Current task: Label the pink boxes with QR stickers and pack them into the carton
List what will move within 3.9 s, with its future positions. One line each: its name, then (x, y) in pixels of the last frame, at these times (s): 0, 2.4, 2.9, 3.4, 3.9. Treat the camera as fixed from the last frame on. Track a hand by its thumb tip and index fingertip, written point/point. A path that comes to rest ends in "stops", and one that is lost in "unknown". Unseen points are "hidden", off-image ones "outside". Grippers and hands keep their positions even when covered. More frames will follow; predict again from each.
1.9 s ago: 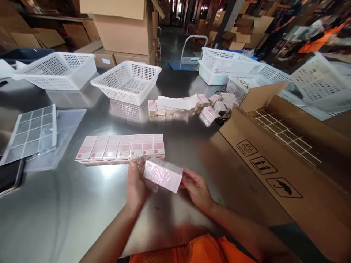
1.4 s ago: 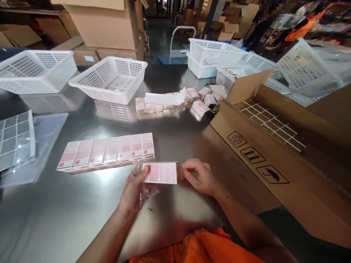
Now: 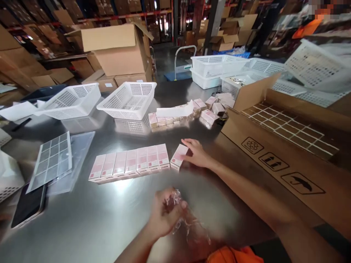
pink product box: (179, 156) (168, 155) stops
pink product box: hidden (194, 183) (174, 176) (160, 171) (178, 180)
crumpled clear plastic wrap: (178, 208) hidden hidden (157, 191) (158, 190)
right hand: (181, 159)/(180, 141) (210, 200)/(205, 196) (197, 204)/(203, 193) (241, 169)/(248, 172) (191, 186)/(189, 174)

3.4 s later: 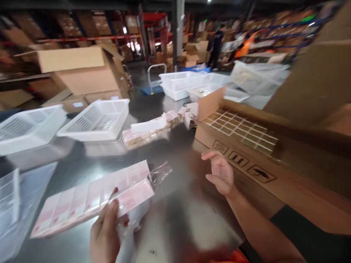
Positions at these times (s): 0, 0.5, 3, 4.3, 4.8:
pink product box: (133, 197) (154, 202) (152, 170) stops
pink product box: hidden hidden (151, 201) (161, 208) (159, 204)
crumpled clear plastic wrap: (131, 223) (131, 221) (136, 224) (141, 225) (134, 222)
left hand: (115, 202)/(118, 198) (125, 210)/(131, 216) (144, 206)/(140, 201) (158, 228)/(154, 202) (150, 210)/(145, 200)
right hand: (204, 175)/(211, 175) (166, 205)/(165, 190) (171, 212)/(164, 195) (167, 228)/(161, 189) (171, 212)/(170, 195)

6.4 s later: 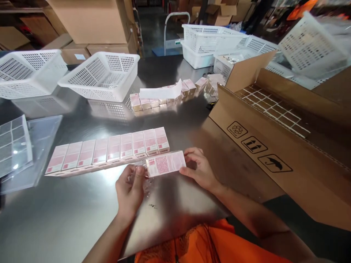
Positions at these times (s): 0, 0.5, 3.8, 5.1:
pink product box: (166, 164) (184, 134) (172, 135) (172, 135)
pink product box: hidden hidden (162, 169) (176, 176)
crumpled clear plastic wrap: (141, 183) (151, 191) (145, 209) hidden
left hand: (142, 166)/(143, 176) (153, 185)/(151, 190) (153, 191)/(151, 165) unknown
right hand: (177, 169)/(181, 165) (185, 122)/(183, 124) (179, 168)/(176, 157) (185, 180)/(177, 163)

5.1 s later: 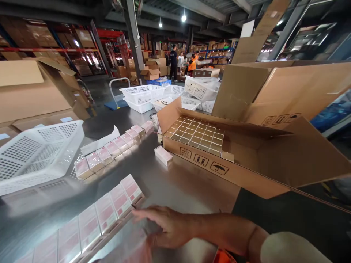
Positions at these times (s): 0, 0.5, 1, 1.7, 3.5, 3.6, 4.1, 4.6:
pink product box: (129, 251) (131, 254) (130, 245) (127, 233) (142, 180) stops
pink product box: (163, 155) (163, 155) (163, 155) (163, 155) (123, 231) (126, 227) (124, 237) (124, 234)
right hand: (144, 247)/(133, 227) (140, 248)/(139, 241) (156, 243)/(166, 236) (145, 224)/(143, 212) (131, 225)/(115, 211) (131, 238)/(118, 211) (139, 243)/(130, 225) (136, 234)/(139, 233)

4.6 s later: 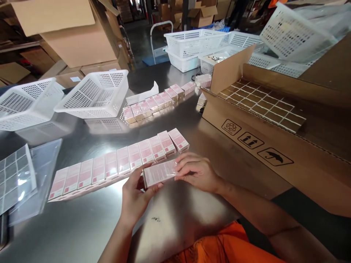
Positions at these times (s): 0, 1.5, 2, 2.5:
pink product box: (161, 173) (165, 176) (156, 178) (158, 186)
right hand: (174, 178)/(177, 179) (176, 174)/(172, 163) (179, 183)/(193, 179) (177, 201)/(183, 188)

